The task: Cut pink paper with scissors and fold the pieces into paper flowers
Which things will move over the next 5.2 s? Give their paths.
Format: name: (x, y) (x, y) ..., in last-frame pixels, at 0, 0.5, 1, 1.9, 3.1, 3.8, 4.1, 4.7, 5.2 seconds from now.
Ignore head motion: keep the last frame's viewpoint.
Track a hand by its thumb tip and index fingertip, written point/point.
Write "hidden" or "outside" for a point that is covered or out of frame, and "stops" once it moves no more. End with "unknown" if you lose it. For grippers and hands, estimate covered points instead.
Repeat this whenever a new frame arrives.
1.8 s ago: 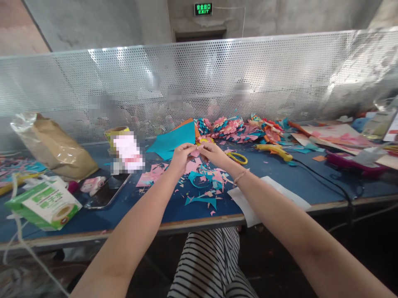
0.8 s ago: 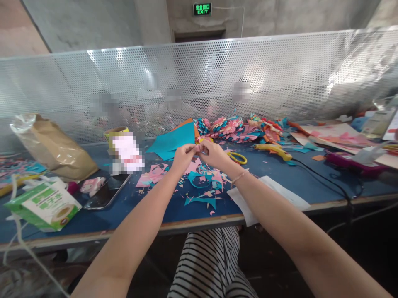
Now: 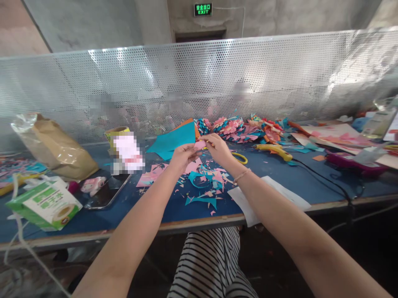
right hand: (207, 143)/(198, 140) (208, 147)/(201, 148) (205, 148)/(201, 148) (201, 147)/(201, 148) (199, 146)/(200, 149) (199, 145)/(200, 151) (199, 149)/(197, 151) (198, 152)/(196, 150) (200, 147)/(197, 150)

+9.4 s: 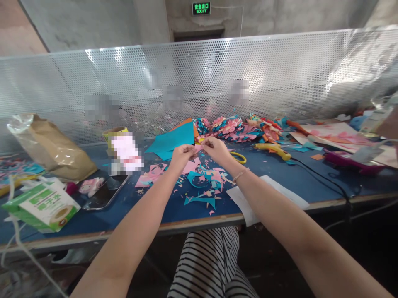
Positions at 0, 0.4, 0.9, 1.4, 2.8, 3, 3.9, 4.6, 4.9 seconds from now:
small pink paper piece: (198, 148) (198, 149) (193, 146) (191, 143) (186, 142) (185, 142) (185, 141) (185, 140) (188, 143)
scissors with red and yellow handles: (236, 156) (236, 156) (220, 156) (222, 156) (207, 154) stops
left hand: (200, 149)/(196, 149) (199, 150)/(196, 151) (196, 148)/(191, 148) (194, 144)/(190, 148) (188, 144)/(183, 147) (188, 144)/(183, 147) (186, 144)/(183, 145) (187, 143)/(182, 145) (190, 145)/(185, 147)
right hand: (204, 147)/(203, 147) (204, 145)/(199, 144) (222, 159)/(225, 155) (224, 157)/(228, 157) (201, 159)/(208, 161) (200, 160)/(208, 162) (200, 158)/(209, 161) stops

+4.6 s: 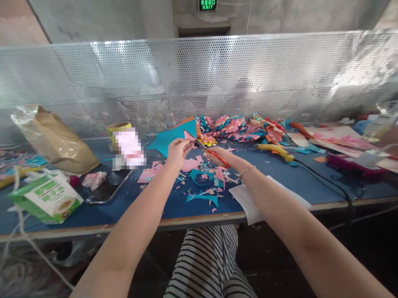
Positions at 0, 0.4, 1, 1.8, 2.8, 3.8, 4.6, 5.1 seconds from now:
small pink paper piece: (188, 137) (192, 140) (193, 141) (194, 142) (196, 143) (198, 146) stops
scissors with red and yellow handles: (209, 151) (210, 150) (209, 149) (208, 149) hidden (239, 155) stops
left hand: (190, 140)/(186, 142) (193, 142)/(188, 144) (193, 142)/(189, 142) (194, 144)/(190, 144) (196, 147)/(192, 145) (200, 146)/(196, 148) (200, 146)/(196, 149) (203, 147)/(198, 148)

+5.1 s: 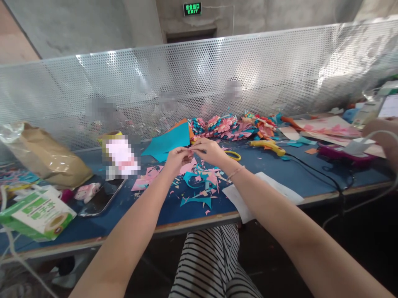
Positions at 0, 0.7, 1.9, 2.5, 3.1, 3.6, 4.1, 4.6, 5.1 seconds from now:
right hand: (193, 150)/(188, 152) (195, 148)/(190, 146) (196, 149)/(195, 150) (196, 152)/(193, 155) (196, 153)/(191, 156) (194, 154)/(192, 157) (193, 151)/(193, 151) (190, 151)/(191, 157) (194, 153)/(196, 158)

